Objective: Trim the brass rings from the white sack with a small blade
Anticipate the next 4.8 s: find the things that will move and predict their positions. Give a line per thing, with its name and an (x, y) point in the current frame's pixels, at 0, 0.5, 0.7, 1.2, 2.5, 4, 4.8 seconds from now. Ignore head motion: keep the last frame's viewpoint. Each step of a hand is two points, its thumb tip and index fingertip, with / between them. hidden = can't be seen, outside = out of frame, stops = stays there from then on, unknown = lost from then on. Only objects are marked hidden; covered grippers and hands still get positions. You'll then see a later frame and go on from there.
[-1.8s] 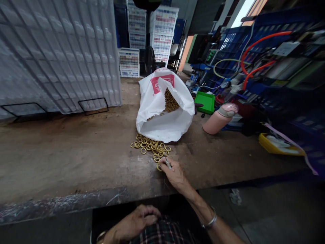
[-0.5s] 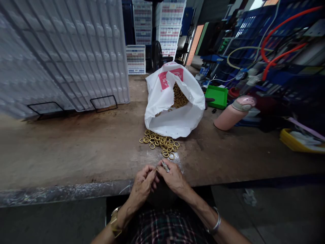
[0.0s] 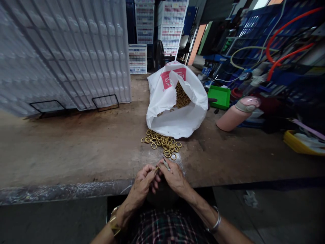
small blade with white handle: (166, 163) (161, 172) (161, 171) (162, 170) (168, 167) (168, 162) (160, 169)
brass ring: hidden hidden hidden hidden (163, 165) (158, 166) (155, 166)
left hand: (157, 169)/(156, 175) (157, 168)/(156, 174) (157, 169)/(156, 175) (156, 174)/(157, 183) (163, 162)/(161, 167) (161, 164)/(159, 172) (157, 164)/(156, 171)
right hand: (160, 164)/(159, 170) (164, 176)/(159, 177) (164, 177)/(158, 177) (169, 174)/(162, 171) (168, 166)/(163, 165) (161, 161)/(161, 169) (165, 174)/(159, 172)

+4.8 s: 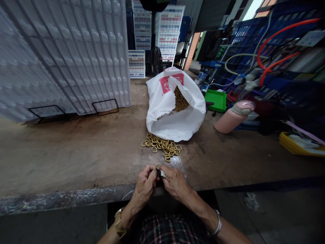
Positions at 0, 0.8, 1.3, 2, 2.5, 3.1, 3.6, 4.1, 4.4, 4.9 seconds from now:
small blade with white handle: (161, 174) (153, 150) (153, 151) (153, 164) (155, 163) (160, 164) (154, 166) (149, 148) (151, 150) (157, 163)
brass ring: (156, 170) (147, 174) hidden hidden hidden hidden hidden hidden hidden hidden
handful of brass rings: hidden (143, 187) (138, 182) hidden hidden hidden hidden (140, 184) (139, 179) hidden
left hand: (158, 169)/(157, 175) (148, 171)/(148, 174) (141, 170)/(141, 174) (145, 164)/(144, 165) (149, 168)/(150, 173) (149, 169)/(148, 174) (149, 170)/(148, 177) (144, 169)/(145, 171) (142, 164)/(142, 169) (148, 163)/(150, 167)
right hand: (166, 178)/(160, 176) (157, 153)/(156, 150) (155, 153)/(156, 149) (155, 167)/(151, 164) (149, 164)/(152, 171) (153, 163)/(153, 169) (159, 171)/(153, 169) (154, 148)/(152, 146) (156, 151)/(153, 147) (151, 163)/(152, 165)

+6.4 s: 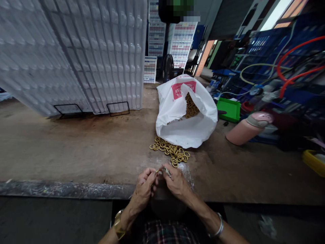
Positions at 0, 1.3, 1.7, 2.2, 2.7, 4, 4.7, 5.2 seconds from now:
small blade with white handle: (167, 172) (156, 151) (156, 153) (162, 167) (173, 179) (174, 176) (173, 176) (172, 173)
brass ring: (158, 172) (150, 173) hidden hidden hidden hidden hidden hidden
brass ring: hidden hidden hidden (156, 165) (164, 178) (166, 179) (166, 179) (163, 177)
left hand: (156, 171)/(156, 178) (150, 170)/(149, 176) (144, 168)/(146, 172) (153, 164)/(151, 165) (166, 176)/(162, 180) (171, 180)/(166, 185) (169, 179)/(166, 185) (167, 178)/(163, 184)
right hand: (163, 171)/(161, 174) (158, 153)/(157, 148) (159, 155)/(156, 152) (160, 167)/(158, 169) (164, 177)/(168, 184) (168, 178)/(167, 180) (165, 177)/(165, 180) (165, 175)/(164, 178)

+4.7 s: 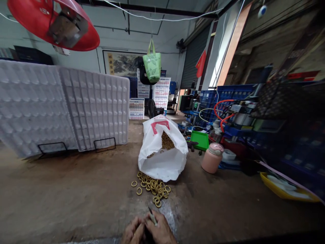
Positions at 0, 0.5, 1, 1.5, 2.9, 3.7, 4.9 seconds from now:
small blade with white handle: (152, 217) (149, 211) (148, 206) (146, 217) (139, 190) (144, 210) (144, 217)
brass ring: (144, 221) (140, 217) (138, 213) (139, 211) hidden hidden hidden
brass ring: (139, 191) (139, 191) (139, 191) (139, 191) hidden (137, 215) (140, 215)
left hand: (146, 220)/(145, 230) (142, 216)/(140, 228) (137, 212)/(136, 221) (137, 207)/(138, 215) (124, 213)/(126, 217) (134, 209)/(134, 216) (137, 210)/(137, 219)
right hand: (143, 219)/(144, 224) (142, 214)/(142, 220) (139, 209)/(137, 214) (146, 218)/(140, 219) (140, 192)/(142, 189) (137, 207)/(136, 212) (145, 219)/(140, 222)

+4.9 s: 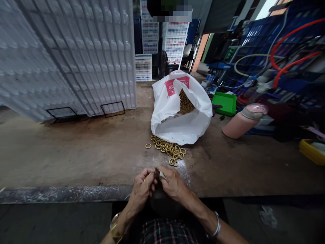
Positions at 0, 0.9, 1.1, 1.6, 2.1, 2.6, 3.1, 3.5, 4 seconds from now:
small blade with white handle: (161, 174) (178, 163) (173, 162) (175, 162) (169, 168) (167, 169) (164, 176) (167, 171) (177, 163)
brass ring: (156, 172) (156, 179) hidden hidden hidden hidden hidden hidden hidden
brass ring: (172, 162) (172, 162) (172, 162) (172, 162) (160, 172) (159, 174) (158, 173) (159, 177) (158, 176)
left hand: (155, 171)/(155, 176) (155, 175)/(157, 182) (157, 177)/(157, 174) (156, 172)/(154, 179) (159, 170)/(161, 173) (160, 173)/(161, 180) (158, 170)/(158, 178) (159, 176)/(158, 184) (158, 174)/(159, 175)
right hand: (162, 176)/(157, 177) (176, 165)/(175, 159) (175, 163)/(173, 157) (176, 164)/(174, 159) (164, 168)/(164, 170) (160, 168)/(163, 175) (166, 179)/(161, 178) (173, 176)/(167, 174) (177, 165)/(176, 162)

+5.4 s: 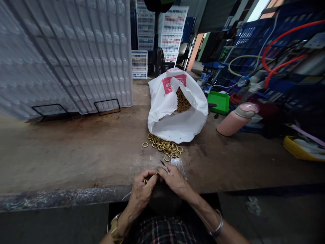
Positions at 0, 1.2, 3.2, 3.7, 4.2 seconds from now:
small blade with white handle: (165, 167) (161, 175) (169, 163) stops
right hand: (157, 167)/(161, 176) (161, 177)/(158, 180) (174, 164)/(169, 162) (173, 165)/(167, 158) (174, 166)/(168, 160)

